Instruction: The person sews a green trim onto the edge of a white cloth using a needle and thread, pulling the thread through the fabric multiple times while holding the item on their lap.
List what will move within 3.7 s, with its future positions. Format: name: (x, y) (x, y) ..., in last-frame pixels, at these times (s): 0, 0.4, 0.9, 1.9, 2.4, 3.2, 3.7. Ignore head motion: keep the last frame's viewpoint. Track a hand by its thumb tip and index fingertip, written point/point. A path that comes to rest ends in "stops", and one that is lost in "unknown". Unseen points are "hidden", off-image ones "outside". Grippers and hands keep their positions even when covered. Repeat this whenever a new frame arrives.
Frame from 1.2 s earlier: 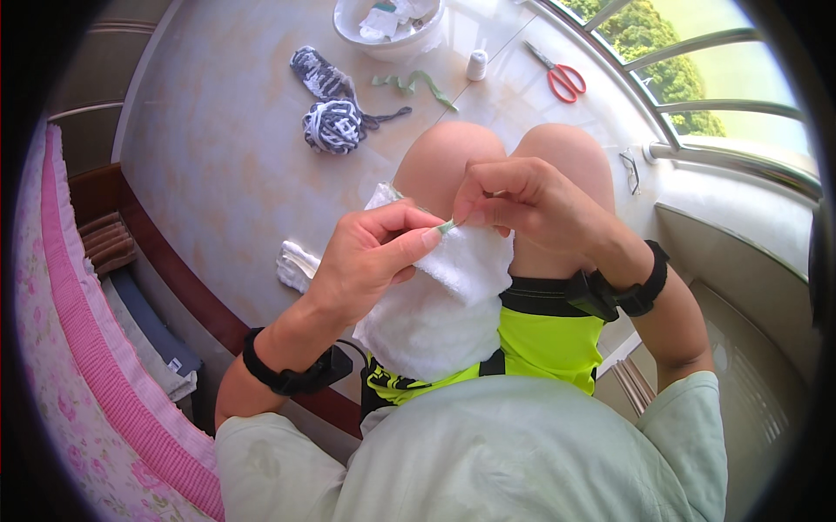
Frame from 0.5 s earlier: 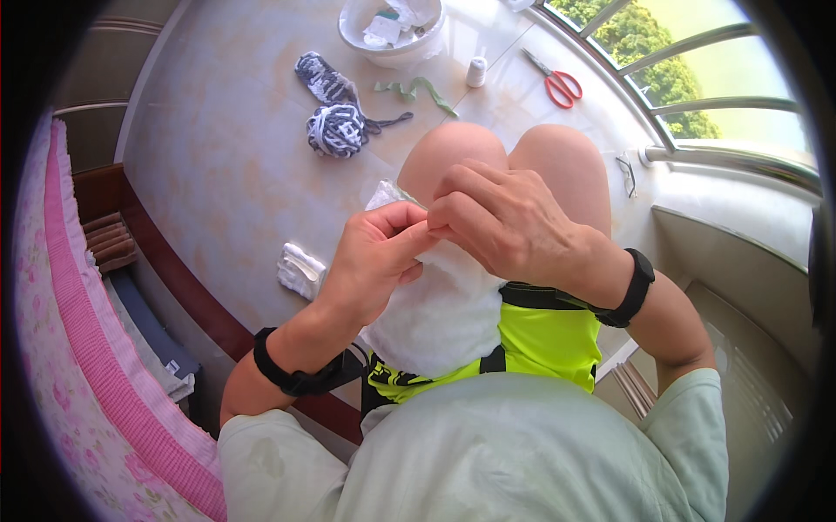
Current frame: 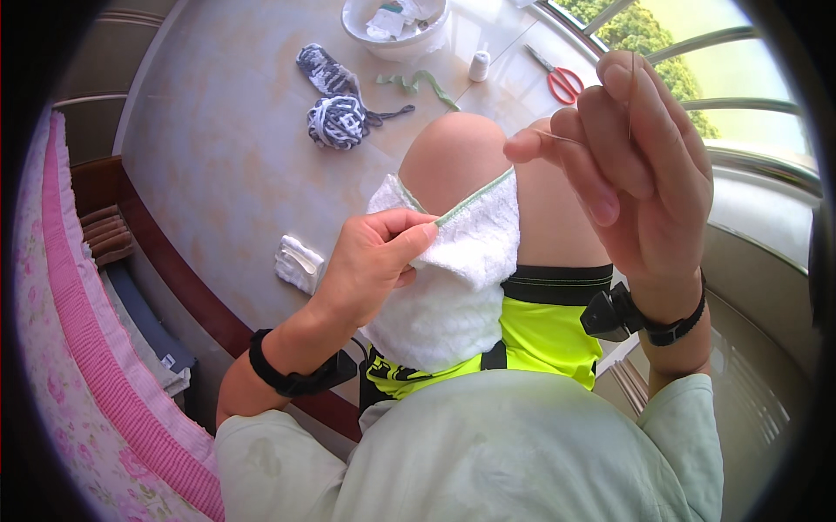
sewing needle with thread: (632, 65) (462, 191) (451, 202) (443, 206) (455, 202) (478, 170) (475, 138)
left hand: (430, 227)/(440, 231) (421, 217)/(436, 219) (419, 216)/(436, 218) (425, 216)/(436, 219) (436, 211)/(447, 215) (444, 206)/(451, 213) (438, 220)/(446, 224)
right hand: (645, 74)/(606, 94) (477, 201)/(475, 194) (472, 210)/(470, 206) (464, 204)/(465, 200) (476, 195)/(476, 204) (480, 184)/(480, 169) (478, 152)/(475, 170)

